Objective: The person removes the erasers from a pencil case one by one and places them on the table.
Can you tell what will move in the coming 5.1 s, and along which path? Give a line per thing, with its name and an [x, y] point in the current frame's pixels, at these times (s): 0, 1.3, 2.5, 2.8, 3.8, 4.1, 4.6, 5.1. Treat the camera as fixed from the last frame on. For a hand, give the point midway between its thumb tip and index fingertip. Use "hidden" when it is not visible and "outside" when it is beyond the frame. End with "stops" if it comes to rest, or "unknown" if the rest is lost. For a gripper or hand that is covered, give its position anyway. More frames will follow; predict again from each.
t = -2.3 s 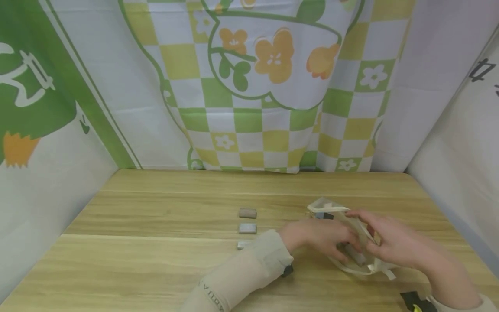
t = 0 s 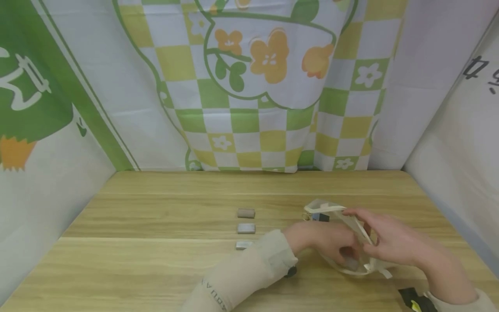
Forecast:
light grey eraser: [350, 260] [340, 253] [324, 235] [318, 232] [295, 225] [288, 223] [274, 225] [262, 226]
left hand: [341, 259] [331, 250] [315, 232] [310, 231] [287, 224] [280, 223] [268, 224] [255, 226]

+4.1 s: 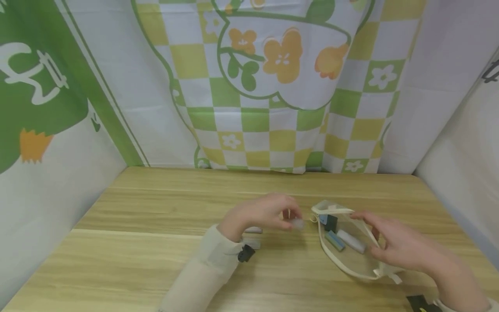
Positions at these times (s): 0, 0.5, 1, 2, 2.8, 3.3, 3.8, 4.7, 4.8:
light grey eraser: [296, 224] [283, 224] [270, 225] [252, 227] [243, 227] [238, 224] [235, 226] stops
left hand: [289, 223] [276, 224] [263, 225] [247, 227] [239, 227] [236, 225] [232, 225] [228, 228] [228, 229]

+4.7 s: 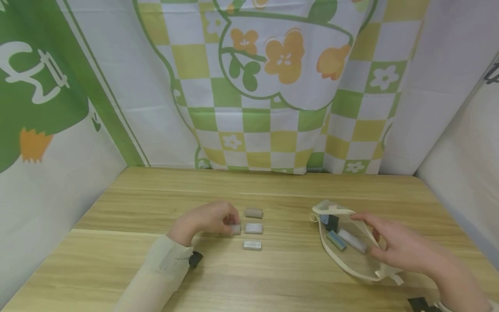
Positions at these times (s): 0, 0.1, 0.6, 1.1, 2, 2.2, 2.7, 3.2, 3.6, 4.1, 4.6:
left hand: [229, 229] [229, 229] [229, 229] [226, 219] [238, 216] [240, 218] [245, 218] [252, 220] [258, 220] [268, 220] [279, 218]

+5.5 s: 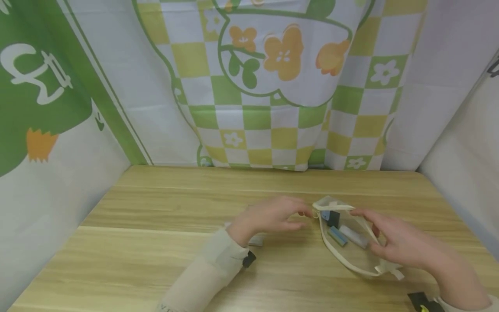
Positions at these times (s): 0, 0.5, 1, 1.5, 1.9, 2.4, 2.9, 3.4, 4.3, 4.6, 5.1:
blue and green eraser: [338, 236] [338, 236] [338, 236] [338, 236] [338, 236] [338, 237] [337, 236] [339, 241] [341, 246] [341, 245] [340, 240]
left hand: [300, 219] [309, 221] [321, 226] [329, 231] [331, 233] [333, 237] [330, 238] [331, 241] [335, 248] [335, 245] [333, 240]

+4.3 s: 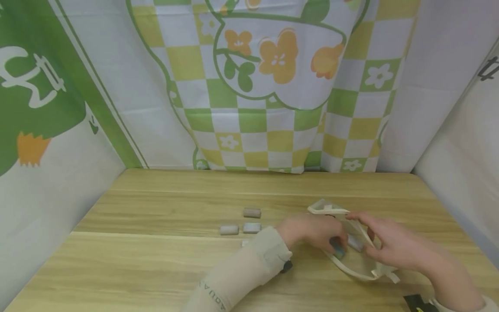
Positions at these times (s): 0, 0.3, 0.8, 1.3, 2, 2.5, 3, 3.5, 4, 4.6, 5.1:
blue and green eraser: [338, 248] [338, 247] [336, 242] [334, 242] [326, 236] [317, 229] [307, 227] [298, 225] [291, 224] [278, 218] [264, 214]
left hand: [331, 250] [332, 247] [330, 243] [327, 242] [321, 238] [312, 230] [303, 229] [294, 227] [287, 225] [274, 220] [261, 216]

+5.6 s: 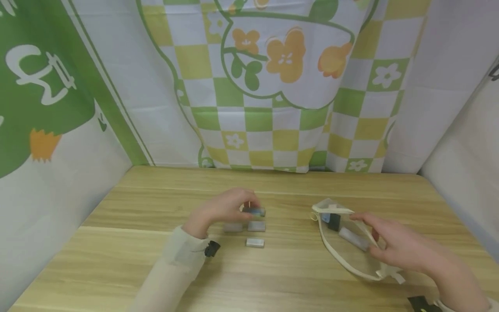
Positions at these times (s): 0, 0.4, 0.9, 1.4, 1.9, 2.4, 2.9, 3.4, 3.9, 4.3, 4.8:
blue and green eraser: [253, 211] [245, 207] [239, 207] [236, 209] [238, 212] [237, 212] [238, 212] [238, 212] [235, 213] hidden hidden
left hand: [250, 213] [242, 208] [236, 208] [232, 210] [232, 212] [233, 213] [233, 213] [233, 209] [235, 203] [243, 207] [251, 206]

